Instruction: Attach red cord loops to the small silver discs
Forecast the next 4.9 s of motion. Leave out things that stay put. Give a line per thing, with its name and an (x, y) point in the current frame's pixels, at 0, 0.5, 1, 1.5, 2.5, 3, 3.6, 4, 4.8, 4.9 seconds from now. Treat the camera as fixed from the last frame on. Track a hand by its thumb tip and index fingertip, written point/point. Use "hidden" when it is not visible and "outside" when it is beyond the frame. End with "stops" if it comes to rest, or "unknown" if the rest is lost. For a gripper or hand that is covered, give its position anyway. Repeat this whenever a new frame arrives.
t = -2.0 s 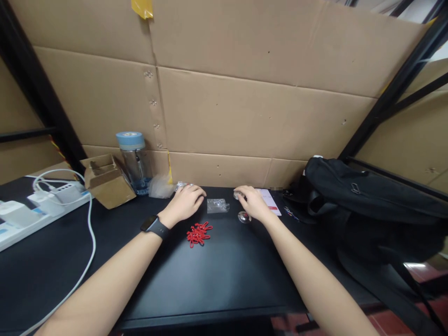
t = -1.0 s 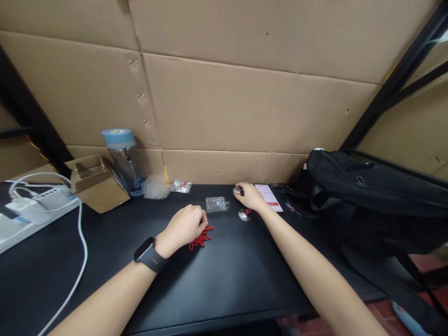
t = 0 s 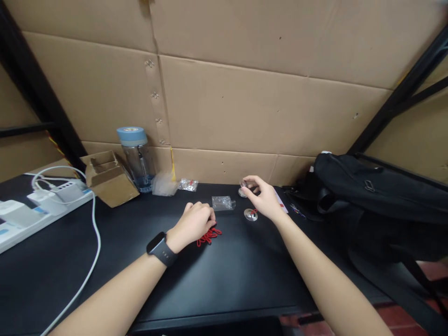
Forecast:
silver disc with red cord: (251, 215) hidden hidden hidden (250, 216) (254, 215) (254, 215) (239, 201) (226, 205) (224, 205)
small silver disc: (244, 189) (223, 202) (221, 203) (222, 204) (236, 234) (231, 225) (232, 225) (227, 207) (224, 206) (222, 205)
red cord loop: hidden (219, 201) (219, 202) (221, 204) (235, 230) hidden hidden hidden hidden hidden
left hand: (214, 220)/(213, 223) (220, 201)/(221, 202) (218, 204)/(220, 206) (219, 206)/(220, 207) (233, 229)/(236, 230) (227, 219)/(227, 223) (228, 219)/(227, 221) (220, 205)/(221, 207) (219, 201)/(219, 203) (219, 202)/(220, 203)
right hand: (244, 189)/(243, 182) (224, 213)/(224, 194) (221, 215)/(223, 200) (225, 208)/(225, 210) (256, 216)/(253, 214) (260, 211)/(258, 212) (261, 211)/(259, 213) (245, 202)/(245, 205) (229, 204)/(228, 196) (229, 205)/(226, 192)

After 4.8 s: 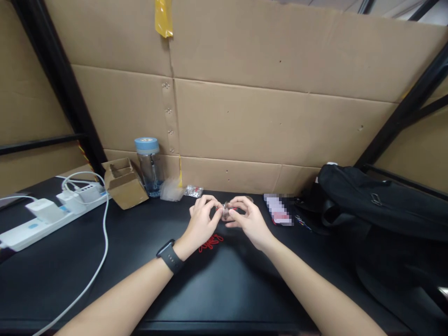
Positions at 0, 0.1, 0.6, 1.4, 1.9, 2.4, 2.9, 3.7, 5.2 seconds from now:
silver disc with red cord: (227, 212) (226, 211) (242, 199) (248, 227) (245, 222) (238, 226) (233, 215) hidden hidden
small silver disc: (225, 212) (224, 211) (240, 199) (247, 228) (243, 223) (237, 227) (232, 216) hidden hidden
small clear plastic bag: (230, 210) (230, 210) (230, 210) (233, 216) (231, 217) (230, 217) (230, 219) (230, 207) (214, 208)
left hand: (221, 208)/(222, 210) (221, 208)/(222, 210) (220, 215)/(223, 210) (231, 241)/(236, 234) (229, 242)/(239, 235) (229, 243)/(239, 235) (229, 245)/(239, 236) (221, 213)/(220, 216) (211, 207)/(210, 211)
right hand: (230, 210)/(229, 203) (230, 211)/(228, 199) (238, 207)/(240, 192) (248, 240)/(246, 227) (244, 234)/(243, 226) (242, 233)/(242, 228) (235, 218)/(239, 216) (238, 212)/(238, 215) (224, 214)/(220, 209)

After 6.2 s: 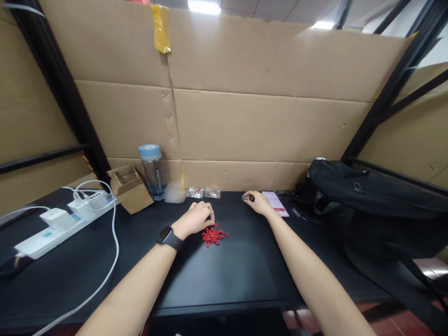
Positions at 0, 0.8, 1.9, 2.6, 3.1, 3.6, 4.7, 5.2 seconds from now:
small silver disc: (246, 197) (222, 197) (222, 202) (223, 205) (219, 205) (235, 217) stops
red cord loop: hidden (218, 199) (219, 203) (218, 207) (225, 206) (236, 211) stops
small silver disc: hidden (248, 196) (248, 196) (248, 196) hidden hidden (239, 192) (218, 198)
red cord loop: hidden hidden hidden hidden hidden hidden (224, 205) (215, 199)
left hand: (213, 221)/(212, 222) (220, 203)/(220, 203) (219, 204)/(218, 206) (221, 218)/(224, 200) (219, 216)/(221, 205) (219, 225)/(219, 225) (224, 207)/(223, 207) (219, 201)/(220, 200)
right hand: (247, 201)/(244, 198) (224, 209)/(224, 194) (225, 206)/(221, 207) (226, 209)/(224, 211) (230, 209)/(230, 212) (240, 209)/(242, 211) (241, 198)/(239, 189) (222, 210)/(222, 196)

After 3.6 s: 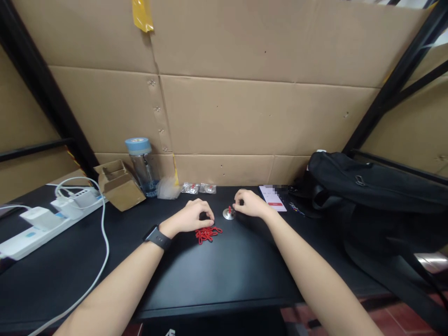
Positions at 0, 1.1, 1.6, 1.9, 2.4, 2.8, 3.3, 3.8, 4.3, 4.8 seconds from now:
small silver disc: (229, 214) (226, 215) (226, 215) (226, 215) (226, 215) (226, 215) (226, 215) (226, 215) (222, 217) (219, 217)
small silver disc: hidden (235, 188) (210, 195) (211, 196) (215, 202) (218, 211) (224, 213) (229, 214) stops
red cord loop: hidden (218, 201) (208, 196) (210, 196) (215, 202) (219, 210) hidden hidden hidden hidden
small clear plastic bag: hidden hidden hidden hidden hidden hidden hidden (174, 181) (225, 195) (225, 195)
left hand: (213, 222)/(213, 222) (217, 204)/(217, 203) (212, 198)/(213, 196) (213, 198)/(213, 197) (214, 201)/(214, 202) (219, 212)/(219, 208) (183, 195)/(178, 194) (171, 184)/(170, 186) (221, 207)/(224, 203) (219, 212)/(218, 217)
right hand: (235, 206)/(238, 208) (236, 194)/(235, 185) (215, 207)/(215, 192) (213, 207)/(214, 193) (219, 202)/(216, 203) (221, 205)/(220, 208) (223, 207)/(222, 207) (230, 204)/(229, 202) (235, 214)/(231, 213) (237, 213)/(236, 215)

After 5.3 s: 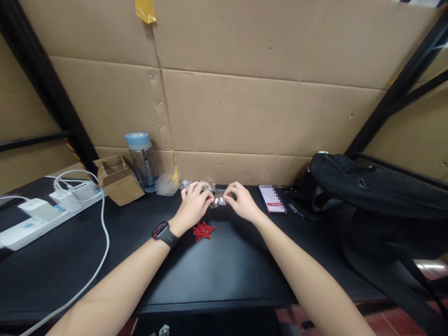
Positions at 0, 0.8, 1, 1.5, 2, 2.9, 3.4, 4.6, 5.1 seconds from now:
small silver disc: (214, 202) (216, 196) (217, 197) (240, 186) (238, 197) (231, 208) (228, 205) (227, 209) (220, 205)
small silver disc: (222, 201) (218, 196) (218, 197) (241, 186) (238, 197) (233, 207) (230, 204) (228, 208) (222, 204)
left hand: (212, 199)/(212, 201) (214, 193)/(214, 196) (215, 196)/(214, 195) (219, 206)/(219, 190) (222, 217)/(229, 212) (220, 220)/(225, 216) (220, 221)/(224, 218) (217, 226)/(225, 217) (217, 221)/(225, 215)
right hand: (226, 198)/(226, 200) (219, 194)/(220, 189) (219, 194)/(219, 190) (235, 189)/(236, 181) (235, 205)/(234, 196) (230, 215)/(230, 205) (225, 213)/(228, 206) (231, 212)/(225, 211) (227, 207)/(223, 196)

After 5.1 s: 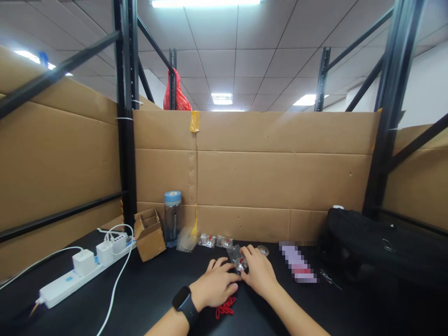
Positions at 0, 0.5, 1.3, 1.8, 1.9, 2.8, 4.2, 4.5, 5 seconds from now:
small clear plastic bag: (236, 257) (241, 258) (243, 261) (237, 259) (237, 258) (242, 270) (239, 272) (238, 273) (242, 278)
left hand: (237, 288)/(245, 281) (234, 286)/(240, 282) (234, 284)/(243, 269) (235, 288)/(246, 281) (235, 290)/(246, 282) (227, 278)/(241, 276) (229, 270)/(237, 266) (236, 279)/(237, 273) (234, 272)/(232, 279)
right hand: (247, 270)/(241, 255) (248, 275)/(247, 269) (244, 278)/(243, 262) (246, 271)/(244, 262) (244, 270)/(244, 259) (246, 275)/(244, 258) (248, 273)/(241, 272) (248, 280)/(242, 273) (250, 272)/(245, 261)

